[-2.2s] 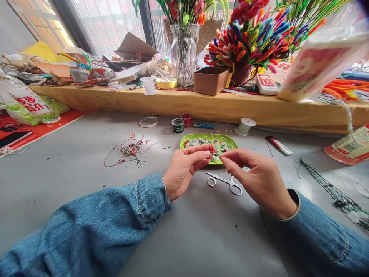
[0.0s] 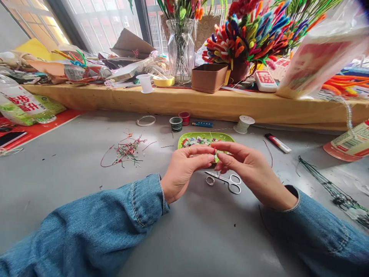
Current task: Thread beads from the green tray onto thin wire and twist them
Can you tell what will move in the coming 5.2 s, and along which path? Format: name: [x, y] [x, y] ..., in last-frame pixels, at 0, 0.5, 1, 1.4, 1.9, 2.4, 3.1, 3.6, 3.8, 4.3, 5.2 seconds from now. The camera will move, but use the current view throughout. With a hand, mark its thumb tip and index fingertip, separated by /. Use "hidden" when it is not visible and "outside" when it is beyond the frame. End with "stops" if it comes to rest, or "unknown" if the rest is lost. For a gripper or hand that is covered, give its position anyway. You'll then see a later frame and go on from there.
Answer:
left hand: [214, 157]/[217, 152] [215, 158]/[216, 155] [212, 158]/[212, 155] [213, 159]/[211, 156] [212, 160]/[210, 157] [215, 163]/[214, 157] [210, 161]/[210, 153] [219, 164]/[215, 157] [219, 164]/[214, 157] [218, 162]/[215, 153] [220, 164]/[223, 162]
right hand: [219, 154]/[211, 146] [218, 158]/[213, 159] [220, 157]/[216, 160] [217, 160]/[210, 160] [223, 154]/[220, 159] [233, 145]/[231, 150] [221, 165]/[219, 162] [220, 158]/[215, 158] [227, 153]/[219, 155] [220, 160]/[212, 156] [222, 154]/[213, 155]

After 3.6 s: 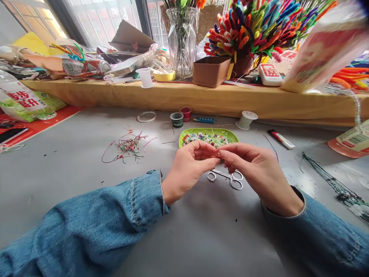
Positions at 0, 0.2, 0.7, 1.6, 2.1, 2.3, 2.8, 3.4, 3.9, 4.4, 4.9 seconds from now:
red cord with beads and pendant: [220, 156] [220, 155] [221, 157] [222, 159] [222, 160] [223, 161] [214, 158] [210, 159] [213, 156] [222, 163] [220, 166]
left hand: [221, 159]/[217, 153] [221, 160]/[217, 152] [220, 157]/[217, 148] [222, 159]/[225, 158] [224, 167]/[222, 164] [224, 164]/[224, 162] [213, 153]/[214, 154] [213, 152]/[211, 154] [211, 147]/[209, 150] [225, 164]/[222, 168] [220, 162]/[222, 166]
right hand: [223, 153]/[217, 154] [229, 148]/[221, 150] [223, 155]/[215, 152] [225, 149]/[215, 150] [224, 149]/[217, 153] [224, 149]/[218, 153] [218, 159]/[218, 163] [216, 165]/[214, 172] [222, 159]/[221, 169] [224, 153]/[214, 156] [225, 150]/[224, 156]

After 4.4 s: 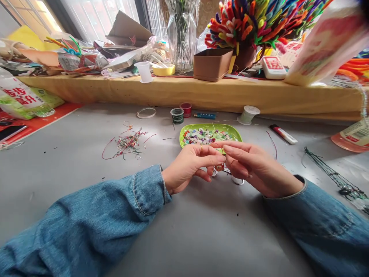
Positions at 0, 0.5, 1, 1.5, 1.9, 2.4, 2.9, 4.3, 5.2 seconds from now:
red cord with beads and pendant: [224, 158] [222, 161] [218, 161] [222, 163] [219, 160] [221, 163] [219, 168] [225, 158] [219, 150]
left hand: [227, 158]/[224, 163] [222, 157]/[224, 161] [218, 158]/[222, 158] [222, 159]/[224, 162] [217, 153]/[223, 158] [221, 163]/[225, 166] [218, 166]/[226, 165] [224, 159]/[229, 161] [219, 151]/[219, 145]
right hand: [226, 147]/[216, 151] [227, 145]/[225, 151] [228, 145]/[225, 153] [233, 141]/[227, 146] [230, 154]/[228, 163] [229, 149]/[231, 162] [226, 145]/[230, 161] [231, 148]/[226, 154] [262, 126]/[271, 167]

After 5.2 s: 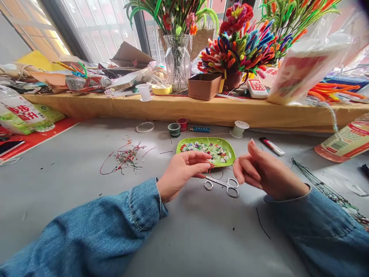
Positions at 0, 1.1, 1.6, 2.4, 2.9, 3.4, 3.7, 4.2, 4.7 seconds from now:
red cord with beads and pendant: [212, 164] [214, 165] [215, 164] [212, 176] [215, 175] [211, 170] [211, 169] [216, 171] [244, 191]
left hand: [212, 166]/[213, 159] [214, 167]/[215, 162] [211, 161]/[212, 160] [216, 175]/[213, 174] [218, 175]/[217, 178] [210, 165]/[209, 168] [210, 167]/[208, 170] [216, 171]/[215, 175] [233, 230]/[225, 226]
right hand: [247, 143]/[258, 180] [217, 167]/[216, 173] [222, 163]/[218, 167] [215, 174]/[215, 185] [217, 166]/[216, 174] [223, 156]/[224, 172] [217, 162]/[223, 180] [218, 161]/[211, 167] [271, 134]/[272, 134]

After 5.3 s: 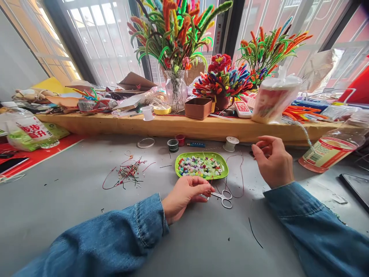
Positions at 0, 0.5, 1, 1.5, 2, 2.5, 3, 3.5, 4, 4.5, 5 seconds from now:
red cord with beads and pendant: [222, 189] [205, 185] [207, 187] [201, 189] [196, 183] [197, 181] [206, 172] [214, 164] [213, 163] [221, 166] [217, 174]
left hand: [213, 186]/[211, 189] [206, 180]/[202, 180] [210, 184]/[211, 180] [204, 176]/[203, 172] [195, 164]/[195, 163] [202, 171]/[201, 171] [186, 159]/[187, 159] [173, 155]/[176, 155] [173, 155]/[176, 155] [186, 159]/[190, 160] [201, 169]/[205, 163]
right hand: [253, 147]/[258, 139] [203, 185]/[201, 188] [208, 195]/[205, 201] [205, 200]/[206, 211] [204, 247]/[201, 251] [199, 208]/[196, 216] [232, 158]/[229, 164] [252, 153]/[247, 153] [251, 151]/[244, 150] [251, 146]/[243, 151] [223, 166]/[215, 173]

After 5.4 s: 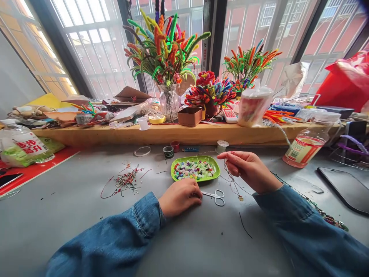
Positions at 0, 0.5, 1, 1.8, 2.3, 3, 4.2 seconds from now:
red cord with beads and pendant: [234, 183] [226, 174] [225, 177] [196, 183] [193, 183] [207, 182] [196, 211]
left hand: [204, 203]/[206, 200] [200, 191]/[206, 190] [201, 187]/[202, 178] [196, 178]/[192, 173] [194, 175]/[191, 171] [193, 173]/[192, 169] [193, 213]/[200, 215]
right hand: [228, 155]/[218, 157] [227, 154]/[222, 154] [221, 160]/[215, 159] [200, 181]/[199, 182] [194, 186]/[194, 186] [209, 166]/[203, 170] unknown

